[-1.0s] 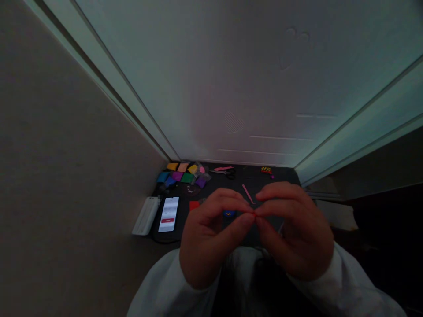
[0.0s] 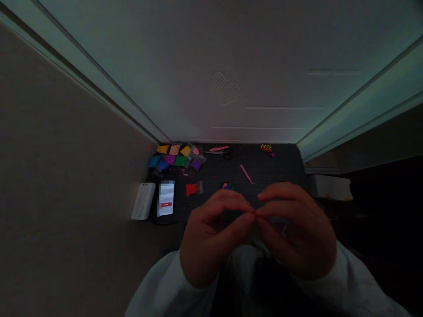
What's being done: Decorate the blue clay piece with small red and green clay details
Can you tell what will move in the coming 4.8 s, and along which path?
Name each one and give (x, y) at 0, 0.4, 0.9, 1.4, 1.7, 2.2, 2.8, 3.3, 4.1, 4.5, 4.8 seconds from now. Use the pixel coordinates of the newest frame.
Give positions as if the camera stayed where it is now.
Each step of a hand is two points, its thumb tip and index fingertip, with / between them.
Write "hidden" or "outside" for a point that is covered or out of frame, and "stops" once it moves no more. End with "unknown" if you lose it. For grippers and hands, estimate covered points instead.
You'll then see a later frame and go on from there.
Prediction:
left hand: (253, 218)/(257, 218) (257, 221)/(262, 221) (255, 220)/(259, 221) (255, 224)/(258, 225) (252, 220)/(256, 222) (251, 222)/(257, 224) (251, 212)/(256, 215) (254, 219)/(258, 218) (250, 226)/(254, 223) (251, 221)/(256, 219) (253, 220)/(256, 218)
right hand: (261, 217)/(258, 215) (264, 221)/(264, 220) (266, 220)/(267, 222) (265, 221)/(263, 224) (261, 221)/(257, 226) (262, 222)/(261, 222) (261, 213)/(261, 213) (266, 220)/(265, 222) (259, 221)/(255, 223) (263, 218)/(259, 221) (264, 216)/(260, 218)

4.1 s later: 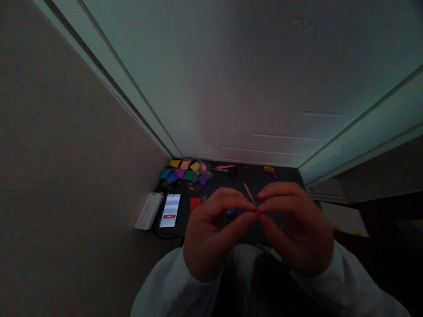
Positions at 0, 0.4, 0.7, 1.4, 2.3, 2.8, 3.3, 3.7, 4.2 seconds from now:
right hand: (261, 216)/(258, 212) (264, 213)/(261, 210) (265, 212)/(262, 208) (266, 213)/(262, 209) (267, 214)/(266, 208) (263, 215)/(261, 212) (268, 217)/(266, 214) (268, 218)/(266, 215) (268, 219)/(266, 218)

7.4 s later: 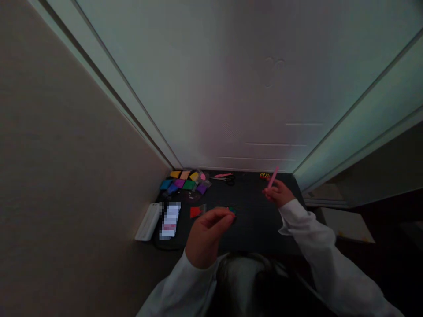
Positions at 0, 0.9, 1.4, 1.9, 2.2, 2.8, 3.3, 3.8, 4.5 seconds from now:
small red clay piece: (235, 217) (253, 226) (251, 218) (251, 219) stops
pink tweezers: (272, 180) (329, 218) (311, 235) (325, 231) (305, 254) (299, 260) (305, 257) (306, 258) (308, 259)
left hand: (233, 216)/(232, 216) (251, 227)/(253, 227) (248, 218)/(250, 217) (249, 220)/(252, 219) (247, 219)/(249, 218) (248, 222)/(250, 220) stops
right hand: (268, 184)/(264, 182) (330, 229)/(307, 221) (280, 243)/(283, 237) (294, 220)/(274, 214) (256, 220)/(256, 219) (255, 221)/(252, 219) (254, 220)/(252, 220) stops

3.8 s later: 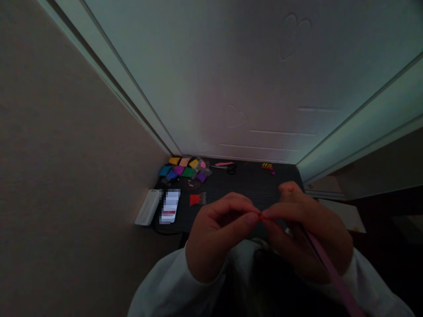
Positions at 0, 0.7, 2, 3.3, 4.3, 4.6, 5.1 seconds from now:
pink tweezers: (329, 266) (332, 268) (333, 269) (317, 268) (306, 277) (304, 275) (303, 270)

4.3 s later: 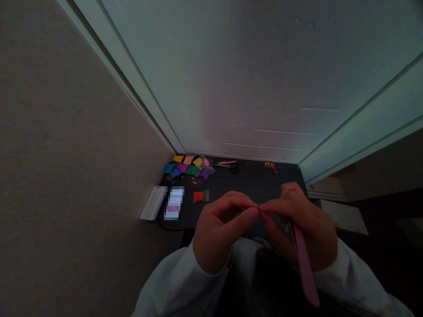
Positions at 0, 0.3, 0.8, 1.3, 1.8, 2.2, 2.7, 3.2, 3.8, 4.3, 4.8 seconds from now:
small red clay piece: (259, 208) (260, 208) (261, 207) (257, 204) (257, 204) (254, 204) (257, 203) (258, 202) (258, 203) (253, 189) (239, 182)
pink tweezers: (303, 259) (302, 259) (301, 254) (351, 202) (339, 217) (324, 234) (330, 235) (331, 235) (329, 233) (305, 200) (262, 186)
left hand: (257, 213)/(257, 209) (258, 212)/(258, 211) (259, 210)/(260, 208) (254, 205)/(255, 202) (253, 204)/(253, 204) (251, 205)/(251, 203) (254, 205)/(254, 203) (256, 205)/(255, 203) (253, 203)/(255, 203) (220, 194)/(221, 196) (207, 200)/(207, 201)
right hand: (263, 212)/(261, 211) (266, 212)/(262, 211) (266, 212)/(264, 209) (357, 198)/(304, 195) (307, 225)/(298, 209) (288, 230)/(280, 221) (284, 223)/(280, 219) (284, 223)/(280, 218) (285, 224)/(282, 219) (273, 200)/(266, 196) (249, 188)/(245, 185)

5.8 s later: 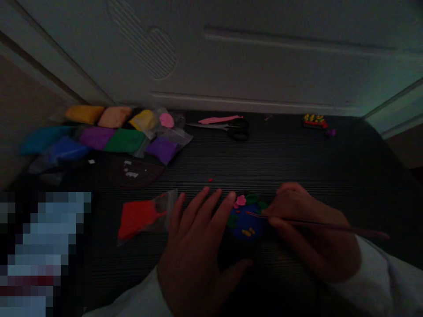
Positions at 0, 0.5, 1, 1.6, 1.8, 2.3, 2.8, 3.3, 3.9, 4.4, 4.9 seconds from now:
small red clay piece: (249, 212) (239, 208) stops
pink tweezers: (319, 225) (297, 218) (295, 216) (296, 215) (295, 216) (295, 216) (294, 214) (292, 214) (292, 215) (293, 220) (293, 224)
left hand: (239, 254)/(234, 196) (238, 247)/(230, 196) (236, 241)/(232, 198) stops
right hand: (275, 224)/(266, 222) (264, 215)/(256, 214) (263, 215)/(255, 216) (262, 215)/(258, 217) (263, 216)/(257, 216) (262, 216)/(258, 218) (262, 214)/(254, 213) (261, 216)/(254, 215) (261, 215)/(255, 216) (264, 217)/(261, 223) (262, 222)/(257, 222)

